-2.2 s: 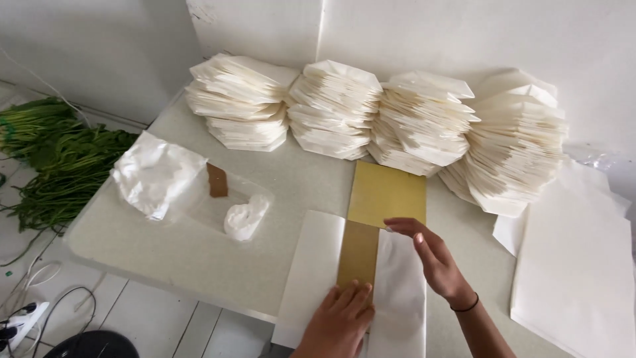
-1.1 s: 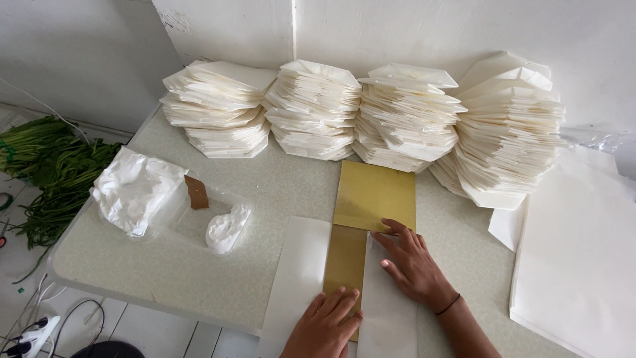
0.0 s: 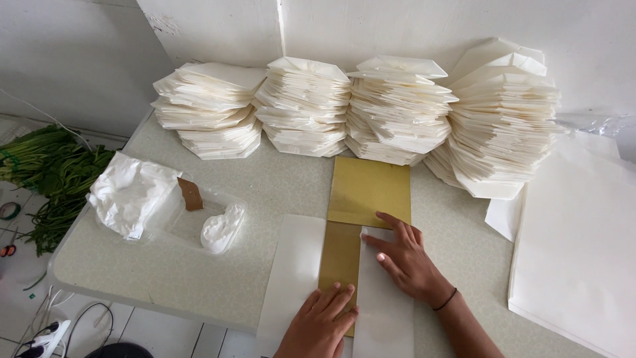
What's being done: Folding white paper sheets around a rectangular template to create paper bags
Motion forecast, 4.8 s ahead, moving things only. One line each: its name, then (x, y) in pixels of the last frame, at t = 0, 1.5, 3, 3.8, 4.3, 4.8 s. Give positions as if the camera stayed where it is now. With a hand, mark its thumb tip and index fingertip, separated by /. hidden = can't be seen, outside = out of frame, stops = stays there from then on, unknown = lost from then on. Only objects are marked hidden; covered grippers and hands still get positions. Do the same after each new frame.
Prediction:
right hand: (379, 256)/(363, 243) (379, 270)/(362, 270) (381, 261)/(364, 263) (376, 283)/(360, 264) (377, 280)/(361, 259) (380, 286)/(362, 262)

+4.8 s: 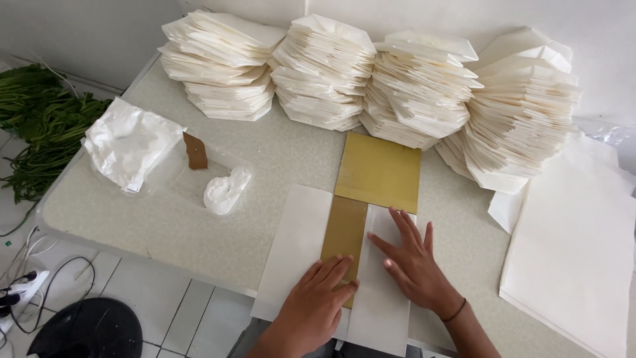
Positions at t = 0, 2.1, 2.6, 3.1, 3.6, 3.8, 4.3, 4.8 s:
right hand: (384, 262)/(367, 238) (219, 215)/(223, 175) (200, 208)/(216, 180) (219, 195)/(215, 178) (397, 265)/(363, 255) (385, 299)/(369, 277) (382, 307)/(362, 283) (382, 313)/(359, 283)

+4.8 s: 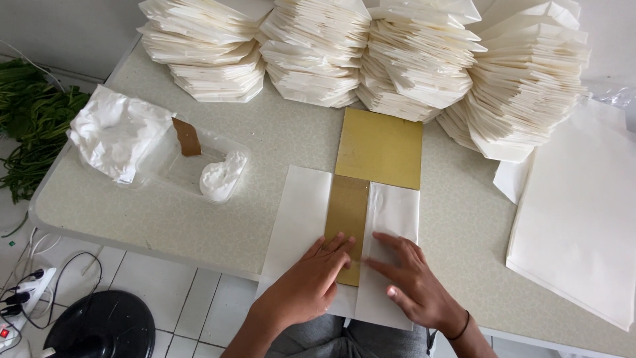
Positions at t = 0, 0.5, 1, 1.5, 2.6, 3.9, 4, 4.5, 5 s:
left hand: (334, 277)/(351, 258) (334, 277)/(352, 255) (334, 278)/(348, 265) (334, 278)/(353, 248) (334, 276)/(352, 241) (333, 280)/(353, 247) (334, 280)/(353, 242) (335, 278)/(353, 240) (294, 264)/(280, 241)
right hand: (387, 289)/(362, 260) (389, 290)/(366, 260) (385, 305)/(363, 273) (384, 320)/(363, 283) (374, 334)/(356, 301) (394, 340)/(364, 338) (401, 322)/(367, 314) (369, 350)/(357, 333) (392, 296)/(393, 253)

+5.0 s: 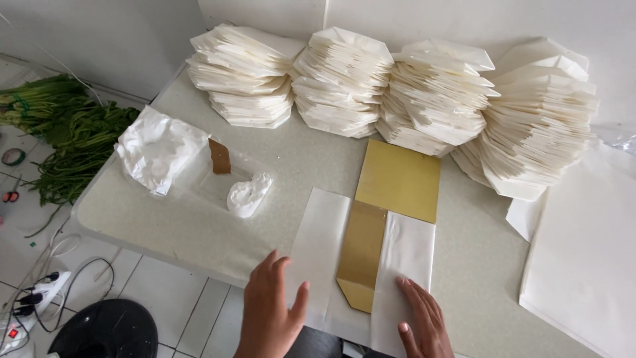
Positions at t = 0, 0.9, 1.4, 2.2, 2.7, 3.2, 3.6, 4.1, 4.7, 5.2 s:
white paper sheet: (362, 271) (361, 271) (376, 264) (386, 260) (385, 265) (382, 274) stops
left hand: (308, 286)/(296, 262) (286, 262)/(289, 241) (326, 271)/(326, 239) (370, 260)/(375, 233) (369, 307)/(383, 271) (359, 341)/(375, 300) (349, 339)/(379, 313) (365, 331)/(376, 321) (366, 283)/(381, 251) (380, 257)/(388, 219)
right hand: (402, 324)/(403, 281) (391, 314)/(398, 277) (382, 309)/(393, 274) (397, 303)/(418, 270) (399, 308)/(417, 267) (398, 309)/(415, 268) (400, 307)/(415, 267) (392, 310)/(411, 267) (402, 276)/(416, 236) (392, 234)/(404, 197)

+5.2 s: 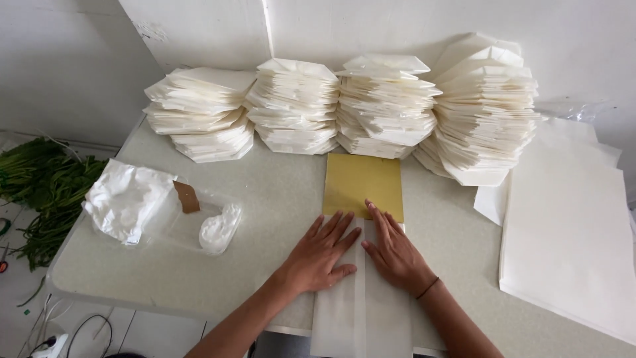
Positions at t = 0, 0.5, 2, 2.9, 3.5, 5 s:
left hand: (357, 269)/(359, 230) (350, 285)/(362, 244) outside/(370, 329) (366, 342)/(369, 341) (352, 330)/(365, 310) (382, 293)/(377, 265)
right hand: (363, 244)/(368, 207) (362, 250)/(368, 212) (370, 250)/(377, 215) (373, 246)/(381, 212) (402, 267)/(414, 230) (327, 355)/(344, 336)

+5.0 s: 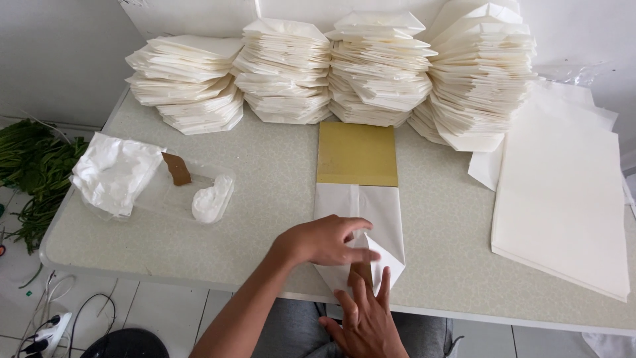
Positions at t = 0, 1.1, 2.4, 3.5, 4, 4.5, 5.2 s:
left hand: (374, 251)/(369, 227) (347, 242)/(349, 227) (357, 224)/(360, 224) (358, 223)/(361, 223) (363, 224)/(361, 223) (357, 220)/(361, 221) (349, 218)/(348, 229)
right hand: (321, 314)/(338, 295) (346, 284)/(369, 248) (363, 225)/(375, 200) (360, 224)/(368, 204) (357, 226)/(366, 205) (357, 222)/(366, 204) (365, 226)/(367, 206)

